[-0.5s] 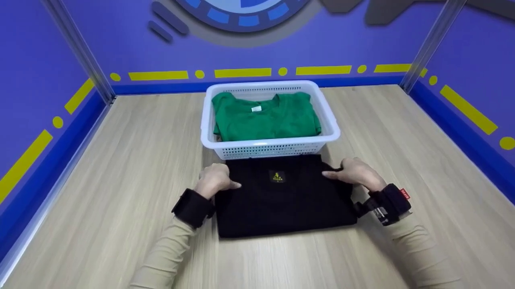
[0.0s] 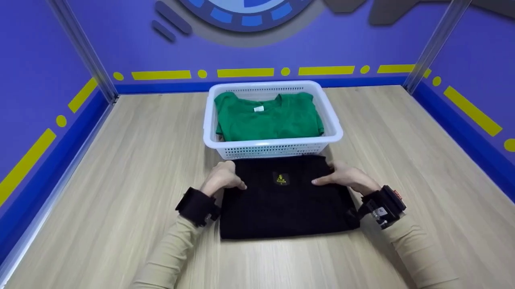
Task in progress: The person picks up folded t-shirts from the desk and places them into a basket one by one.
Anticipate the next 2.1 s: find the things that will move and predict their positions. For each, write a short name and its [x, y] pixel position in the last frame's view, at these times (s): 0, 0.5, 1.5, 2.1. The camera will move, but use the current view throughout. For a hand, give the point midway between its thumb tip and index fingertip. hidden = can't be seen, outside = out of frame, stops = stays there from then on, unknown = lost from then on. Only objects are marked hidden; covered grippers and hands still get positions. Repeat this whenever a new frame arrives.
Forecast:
folded black t-shirt: [288, 198] [291, 197] [301, 160] [302, 144]
left hand: [243, 186] [248, 182] [245, 143] [247, 131]
right hand: [316, 179] [318, 184] [348, 155] [353, 144]

